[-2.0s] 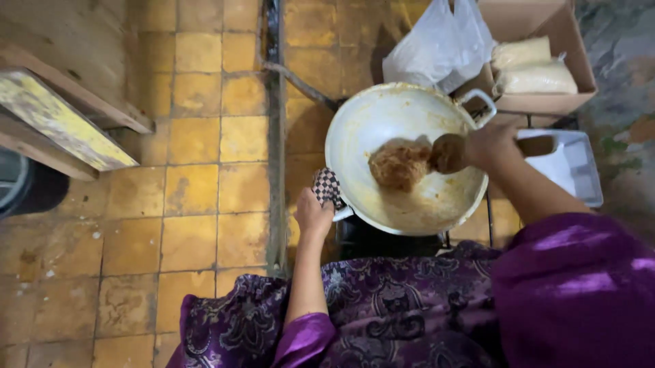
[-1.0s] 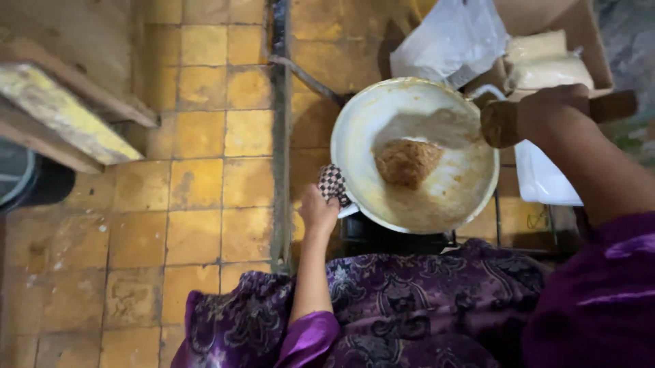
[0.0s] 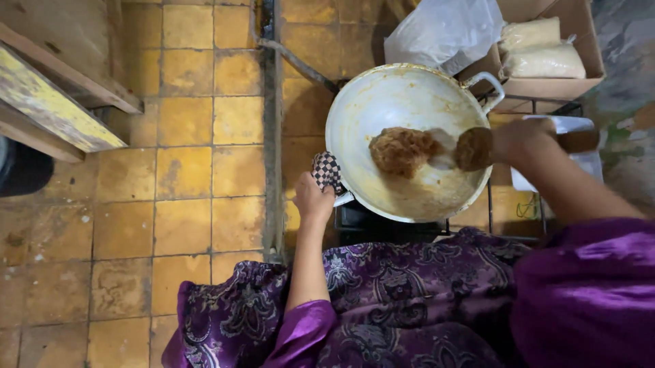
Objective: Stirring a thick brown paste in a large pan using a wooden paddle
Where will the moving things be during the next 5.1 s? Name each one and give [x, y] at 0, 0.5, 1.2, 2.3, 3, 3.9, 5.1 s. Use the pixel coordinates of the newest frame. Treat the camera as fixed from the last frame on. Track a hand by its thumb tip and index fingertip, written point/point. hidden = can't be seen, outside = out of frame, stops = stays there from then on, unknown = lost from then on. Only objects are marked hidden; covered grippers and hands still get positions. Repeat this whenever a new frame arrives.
wooden paddle: [520, 145] [451, 153] [471, 173] [504, 181] [503, 177] [499, 165] [549, 136]
lump of thick brown paste: [403, 151] [396, 153] [390, 155] [398, 154] [397, 155] [392, 156] [402, 153]
right hand: [486, 141]/[491, 146] [464, 169]/[463, 159] [472, 181]/[469, 169] [498, 177]/[496, 174] [493, 168]/[493, 171] [492, 162]/[491, 152] [493, 148]/[530, 144]

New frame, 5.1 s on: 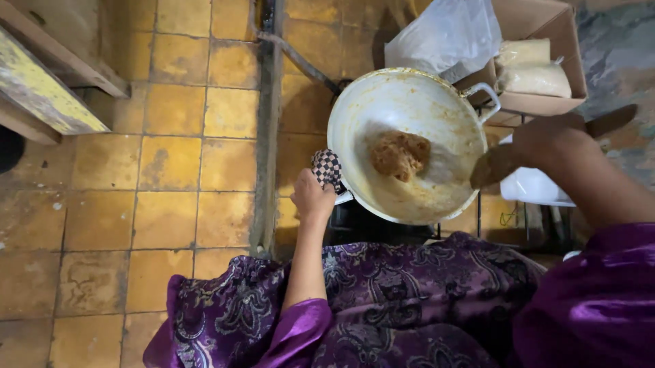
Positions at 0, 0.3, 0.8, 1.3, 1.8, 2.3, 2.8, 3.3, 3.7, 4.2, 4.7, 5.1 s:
wooden paddle: [542, 146] [491, 162] [497, 166] [488, 146] [489, 140] [462, 159] [492, 173] [495, 170] [511, 176] [529, 167] [510, 171] [507, 168]
right hand: [489, 155]/[524, 153] [459, 166]/[482, 159] [456, 183]/[485, 167] [486, 154]/[488, 140] [486, 148]/[485, 142] [455, 166]/[458, 151] [489, 180]/[486, 157] [494, 173]/[493, 154] [504, 176]/[503, 159] [512, 173]/[519, 172] [476, 182]/[496, 166] [489, 167]/[505, 168]

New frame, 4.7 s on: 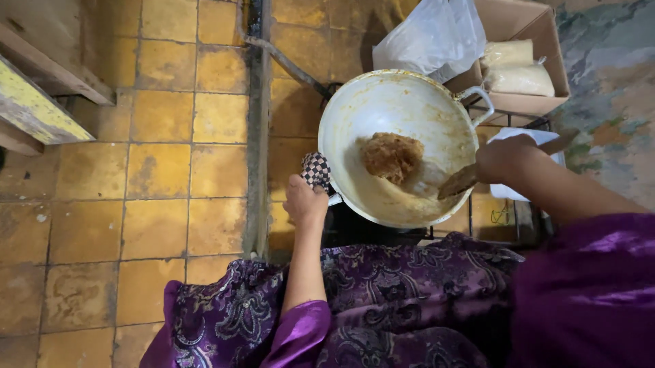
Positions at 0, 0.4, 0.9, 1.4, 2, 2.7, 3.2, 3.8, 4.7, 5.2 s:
wooden paddle: [501, 167] [498, 166] [481, 169] [482, 170] [484, 174] [476, 186] [477, 187] [378, 179] [463, 194] [469, 177]
left hand: [316, 189]/[303, 182] [319, 184]/[304, 182] [317, 174]/[307, 184] stops
right hand: [470, 179]/[488, 163] [481, 165]/[496, 165] [466, 172]/[475, 169] [452, 182]/[456, 166] [456, 184]/[460, 183] [470, 192]/[488, 187] [463, 191]/[481, 196] [372, 169]/[370, 179] [462, 184]/[469, 223] [488, 196]/[463, 178]

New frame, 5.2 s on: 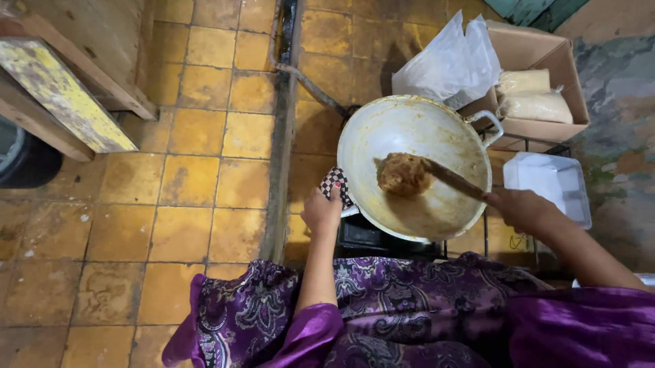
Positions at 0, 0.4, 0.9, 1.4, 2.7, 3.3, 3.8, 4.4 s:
wooden paddle: [486, 196] [489, 201] [483, 203] [479, 189] [500, 177] [486, 133] [427, 139] [426, 137]
right hand: [505, 216]/[480, 197] [475, 206]/[494, 200] [474, 214]/[482, 193] [480, 194]/[480, 175] [495, 180]/[494, 159] [485, 139]/[480, 124] [433, 143]/[425, 137] [428, 138]/[418, 132]

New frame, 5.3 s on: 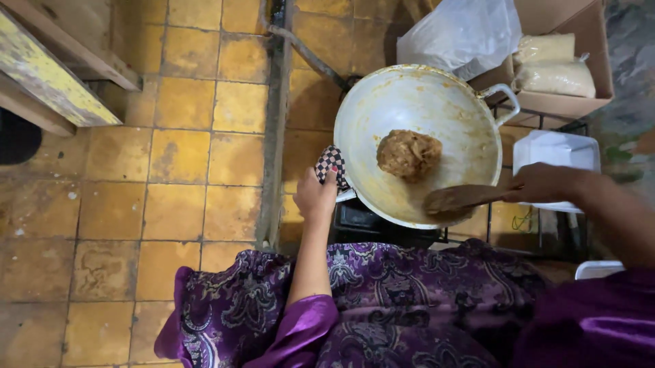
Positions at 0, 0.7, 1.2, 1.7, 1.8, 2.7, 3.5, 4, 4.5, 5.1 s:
wooden paddle: [507, 193] [444, 200] [443, 202] [435, 174] [468, 203] [447, 187] [468, 185] [489, 175] [523, 173] [493, 137]
right hand: [501, 199]/[509, 199] [445, 203]/[450, 210] [436, 201]/[458, 212] [444, 181]/[440, 179] [459, 202]/[486, 210] [438, 190]/[451, 195] [467, 190]/[469, 194] [475, 177]/[486, 166] [527, 190]/[477, 161] [487, 142]/[486, 141]

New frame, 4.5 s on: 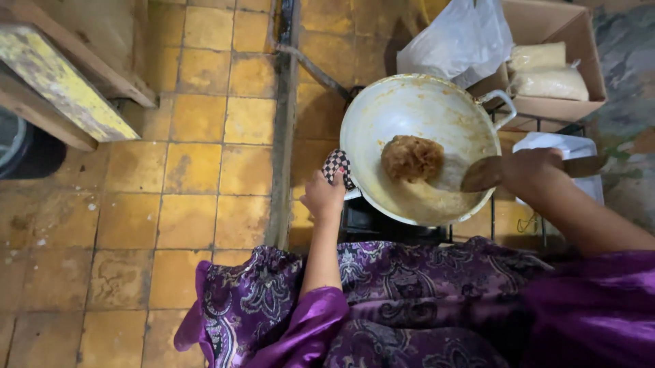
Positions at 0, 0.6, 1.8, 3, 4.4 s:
wooden paddle: [524, 170] [493, 138] [502, 164] [500, 166] [477, 149]
right hand: [529, 186]/[479, 160] [488, 142]/[487, 142] [490, 174]/[492, 150] [493, 173]/[492, 151] [474, 151]/[475, 147]

